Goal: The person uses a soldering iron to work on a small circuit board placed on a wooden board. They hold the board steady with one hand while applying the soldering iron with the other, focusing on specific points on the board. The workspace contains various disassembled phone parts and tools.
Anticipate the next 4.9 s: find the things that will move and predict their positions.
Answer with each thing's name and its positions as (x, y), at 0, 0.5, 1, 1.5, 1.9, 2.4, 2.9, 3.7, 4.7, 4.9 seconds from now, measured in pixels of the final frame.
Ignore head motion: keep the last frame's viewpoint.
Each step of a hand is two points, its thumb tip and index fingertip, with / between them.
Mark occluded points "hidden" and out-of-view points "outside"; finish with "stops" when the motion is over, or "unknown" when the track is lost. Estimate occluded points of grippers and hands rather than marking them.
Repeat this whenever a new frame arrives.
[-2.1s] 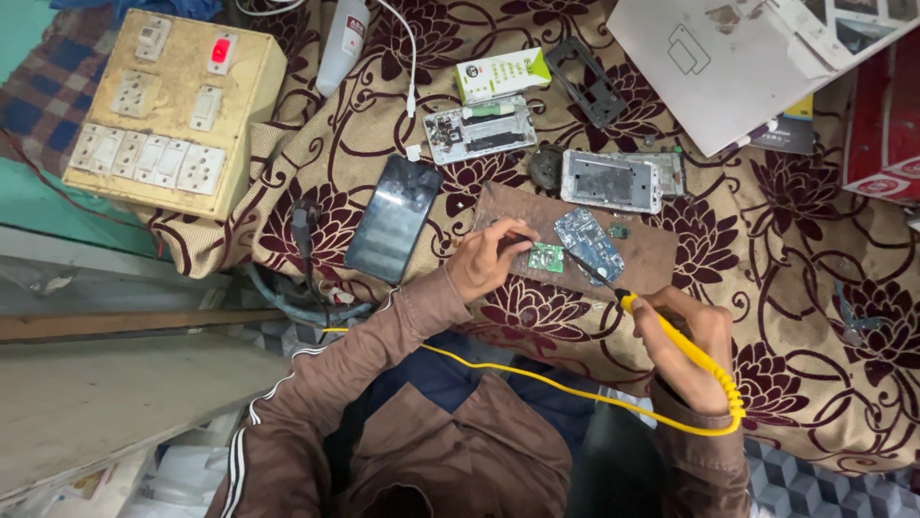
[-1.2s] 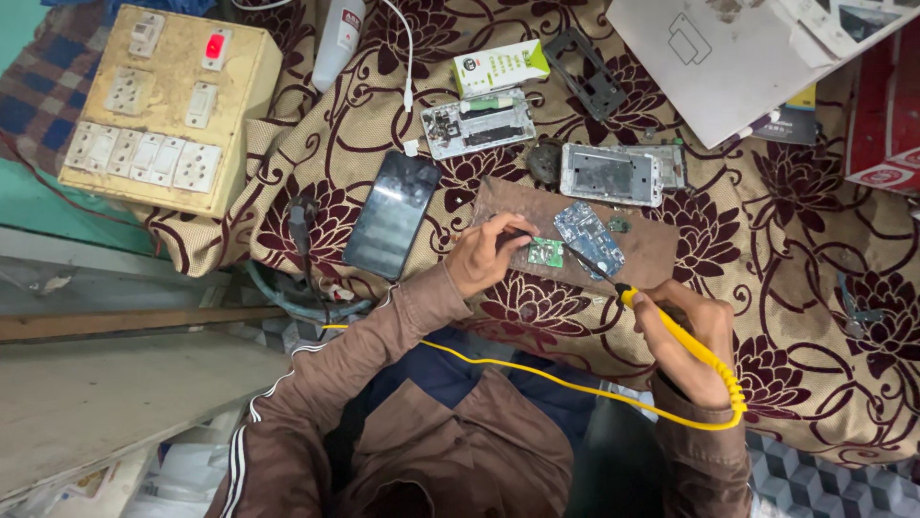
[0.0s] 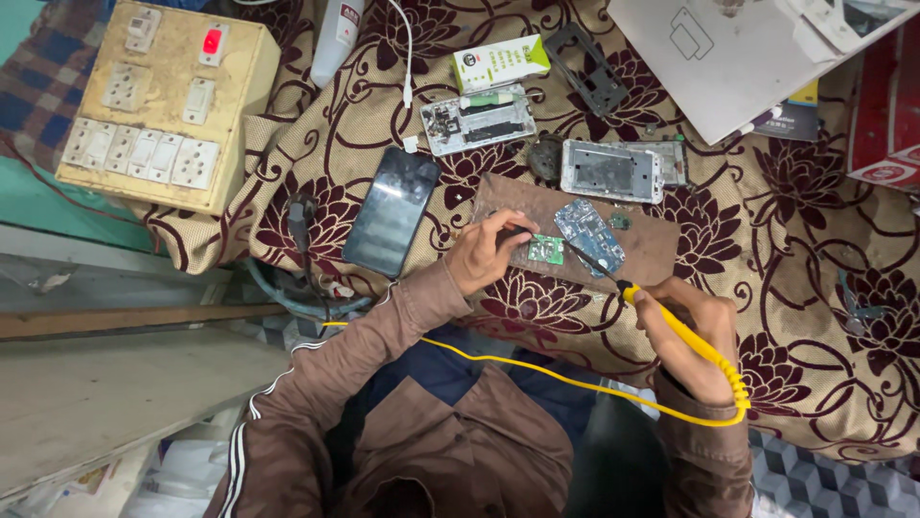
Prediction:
yellow soldering iron: (653, 309) (657, 313) (656, 316) (653, 321) (656, 318) (654, 319) (655, 317) (656, 313) (672, 304) (672, 303)
right hand: (639, 296)/(638, 302) (646, 302)/(645, 301) (644, 304)/(642, 304) (636, 315)/(638, 313) (640, 315)/(641, 311) (637, 317)/(637, 310) (639, 312)/(641, 311) (637, 312)/(638, 298) (649, 300)/(663, 286) (654, 296)/(662, 285)

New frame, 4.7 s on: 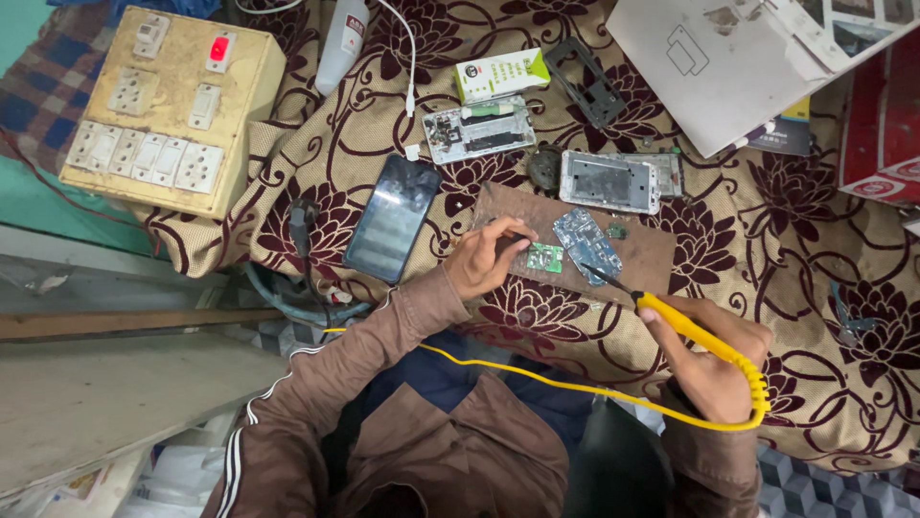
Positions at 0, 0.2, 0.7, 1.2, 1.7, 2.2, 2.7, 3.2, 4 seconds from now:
yellow soldering iron: (668, 314) (668, 313) (657, 311) (651, 311) (649, 315) (647, 319) stops
right hand: (645, 309)/(660, 296) (651, 305)/(658, 295) (641, 301)/(645, 296) (636, 303)/(642, 295) (637, 301)/(640, 302) (638, 304)/(643, 309) stops

